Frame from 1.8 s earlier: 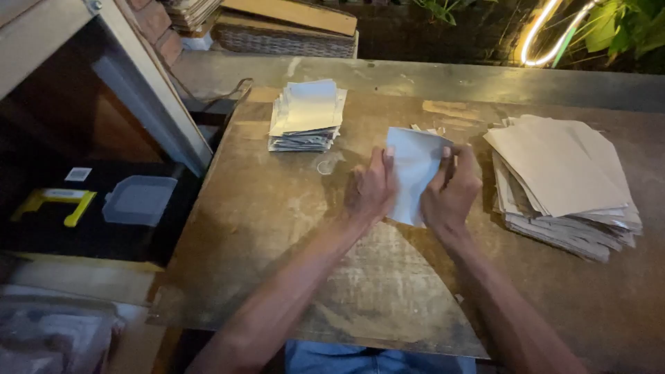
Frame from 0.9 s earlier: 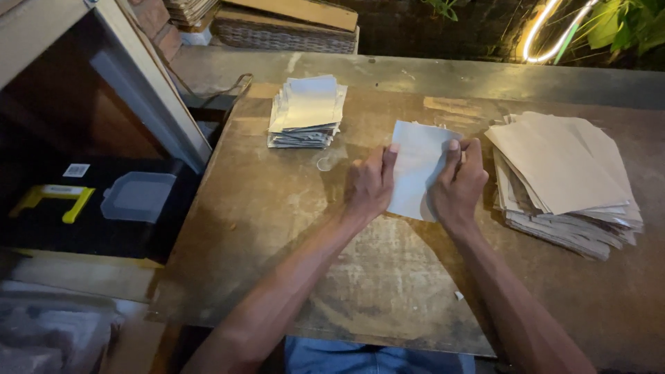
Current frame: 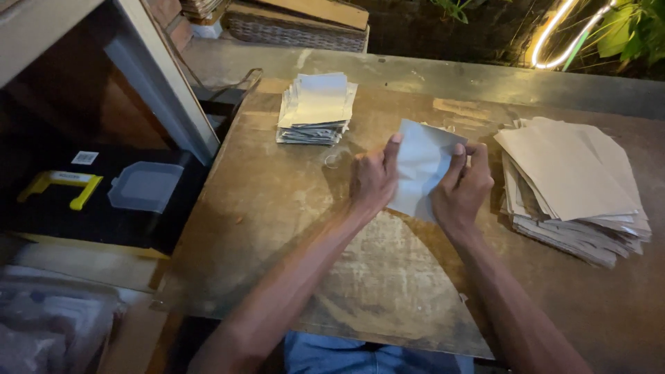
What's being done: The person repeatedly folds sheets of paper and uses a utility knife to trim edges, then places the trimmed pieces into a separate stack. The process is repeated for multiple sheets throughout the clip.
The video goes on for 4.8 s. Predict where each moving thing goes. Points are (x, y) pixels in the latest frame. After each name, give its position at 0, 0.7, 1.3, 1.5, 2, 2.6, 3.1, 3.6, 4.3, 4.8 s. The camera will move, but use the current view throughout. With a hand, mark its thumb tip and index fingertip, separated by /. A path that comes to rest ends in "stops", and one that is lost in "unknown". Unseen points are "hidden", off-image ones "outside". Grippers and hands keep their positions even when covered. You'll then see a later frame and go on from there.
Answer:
folded pale paper sheet: (422, 170) (414, 175) (430, 171) (435, 166) (398, 200) (392, 171) (387, 166) stops
black-handled utility knife: hidden hidden hidden hidden (435, 147) (436, 147) (462, 175) (442, 186) (443, 181) (436, 180)
left hand: (399, 139)/(387, 173) (391, 140)/(384, 152) (407, 155)/(410, 156) (406, 153)/(411, 154) (398, 179)/(381, 167) (404, 204)/(385, 152) (393, 193)/(381, 151) (401, 188)/(383, 151) (402, 194)/(372, 132) (401, 193)/(370, 132)
right hand: (460, 145)/(457, 153) (452, 147)/(449, 153) (470, 143)/(465, 151) (475, 143)/(472, 151) (422, 190)/(425, 201) (432, 154)/(450, 143) (463, 178)/(471, 182) (436, 187)/(447, 190) (434, 185)/(447, 189) (434, 184)/(442, 186)

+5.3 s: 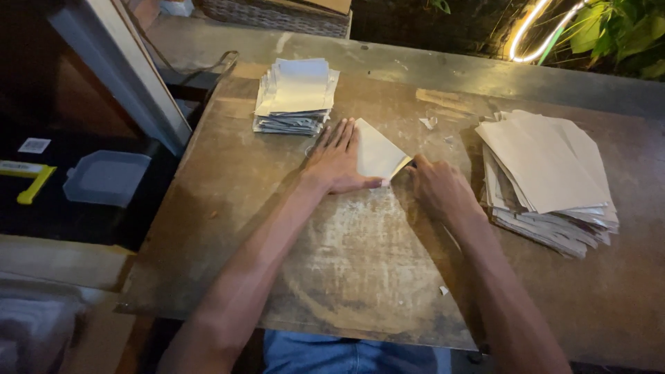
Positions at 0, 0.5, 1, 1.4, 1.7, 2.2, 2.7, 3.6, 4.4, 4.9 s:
black-handled utility knife: (416, 164) (411, 162) (410, 160) (409, 154) hidden hidden hidden hidden hidden (436, 132)
right hand: (411, 170)/(424, 169) (408, 170)/(419, 169) (409, 170)/(419, 170) (414, 167)/(420, 165) (412, 167)/(410, 159) (399, 162)/(400, 152) (393, 156)/(396, 146) (390, 151)/(392, 141) (384, 132)/(392, 131) (427, 131)/(438, 129)

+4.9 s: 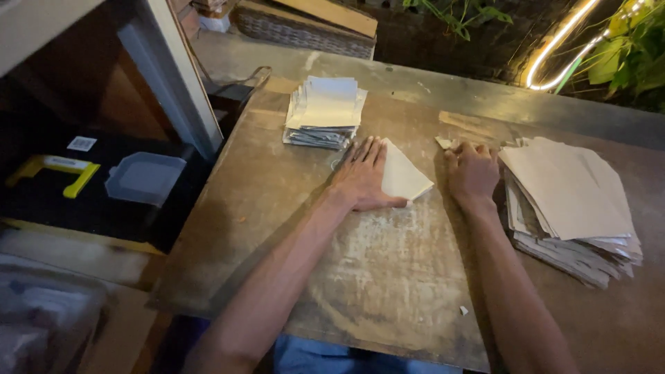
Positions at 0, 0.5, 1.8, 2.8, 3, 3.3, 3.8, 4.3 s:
folded pale paper sheet: (395, 175) (395, 172) (402, 162) (408, 156) (425, 151) (369, 93) (332, 102) (332, 102)
pale paper sheet: (564, 188) (564, 188) (564, 188) (564, 188) (564, 188) (564, 188) (569, 191) (553, 135)
left hand: (405, 205)/(379, 140) (405, 205)/(379, 139) (387, 154)/(387, 171) (393, 153)/(398, 156) (396, 164)/(394, 168) (338, 118)/(339, 117) (316, 101)/(289, 91) (394, 146)/(389, 150)
right hand: (448, 152)/(458, 150) (411, 185)/(425, 170) (453, 156)/(461, 149) (434, 167)/(432, 168) (441, 160)/(438, 163) (473, 164)/(483, 161) (514, 177)/(519, 184) (539, 160)/(540, 145)

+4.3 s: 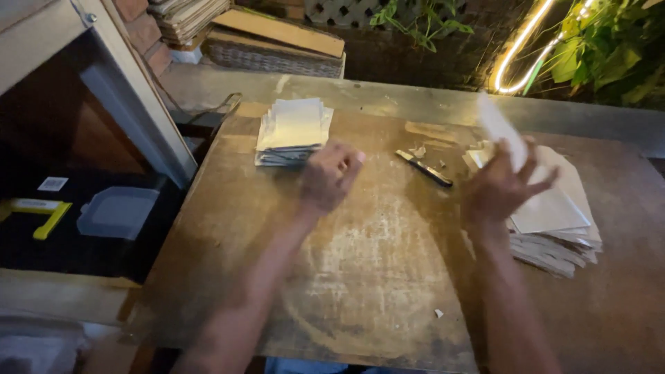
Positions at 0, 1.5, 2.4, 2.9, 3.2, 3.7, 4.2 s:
pale paper sheet: (504, 135) (366, 160) (377, 177) (381, 176) (385, 184) (402, 192) (402, 191)
left hand: (360, 158)/(356, 162) (379, 171)/(387, 160) (370, 169)/(371, 168) (361, 159)/(368, 165) (364, 165)/(365, 174) (382, 183)/(381, 178) (378, 183)/(379, 178)
right hand: (496, 159)/(496, 146) (390, 183)/(383, 154) (392, 180)/(390, 172) (402, 172)/(397, 176) (405, 173)/(401, 165) (438, 163)/(422, 173) (432, 164)/(421, 180)

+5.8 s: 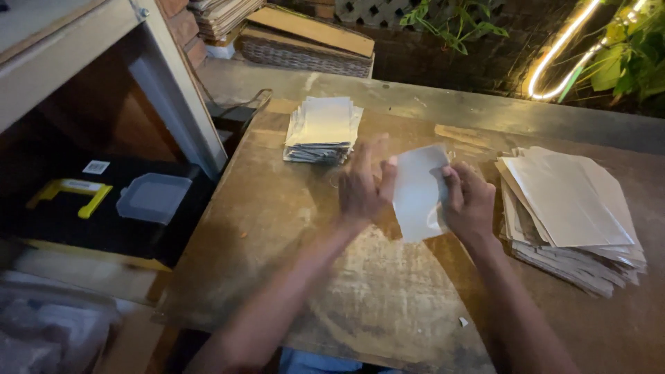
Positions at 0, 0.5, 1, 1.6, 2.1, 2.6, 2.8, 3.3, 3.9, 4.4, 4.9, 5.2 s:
black-handled utility knife: (458, 175) (458, 175) (458, 175) (450, 171) (436, 219) (429, 218) (422, 212) (428, 211) (428, 207) (425, 202) (425, 192) (425, 186)
pale paper sheet: (421, 192) (383, 202) (381, 200) (390, 189) (386, 185) (389, 183) stops
left hand: (394, 156)/(387, 143) (388, 152)/(383, 153) (386, 150)/(374, 137) (390, 222)/(391, 177) (392, 211)/(389, 175) (397, 205)/(391, 174) (396, 209)/(378, 162) stops
right hand: (446, 168)/(442, 171) (405, 193)/(410, 201) (407, 201)/(412, 217) (450, 182)/(459, 169) (463, 228)/(451, 219) (434, 227)/(439, 218) (419, 221)/(430, 219) (422, 217)/(434, 225) (425, 217)/(433, 219) (425, 210)/(436, 209) (423, 200)/(430, 198) (423, 199)/(429, 193)

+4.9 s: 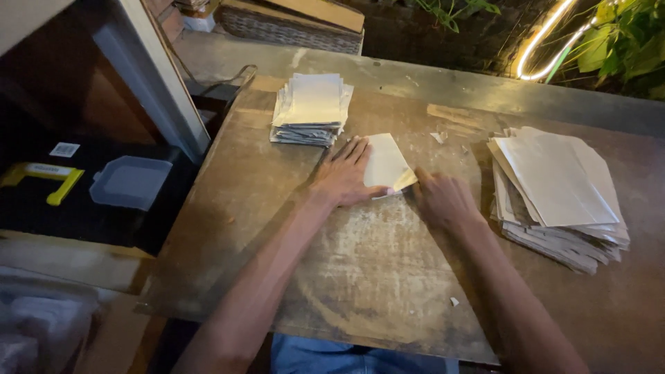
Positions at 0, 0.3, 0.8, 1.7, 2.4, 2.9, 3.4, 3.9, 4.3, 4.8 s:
black-handled utility knife: (416, 174) (416, 168) (408, 160) hidden (435, 151) (435, 151) (435, 151) (435, 151) (435, 151) hidden
pale paper sheet: (381, 165) (381, 164) (379, 164) (381, 167) (378, 168) (389, 151) (384, 157) (380, 146) (397, 161) (405, 147)
left hand: (389, 192)/(365, 142) (388, 192)/(365, 142) (388, 193)/(364, 143) (388, 193)/(364, 142) (388, 191)/(364, 140) (386, 161)/(355, 118) (371, 149)/(346, 127) (365, 136)/(361, 136) (379, 144)/(378, 148) (390, 152)/(388, 160)
right hand: (413, 182)/(420, 180) (413, 181)/(419, 175) (405, 178)/(411, 164) (402, 152)/(405, 148) (408, 162)/(423, 154) (403, 165)/(414, 149) (443, 143)/(446, 133) (386, 183)/(378, 164) (404, 160)/(407, 160) (412, 149)/(411, 147)

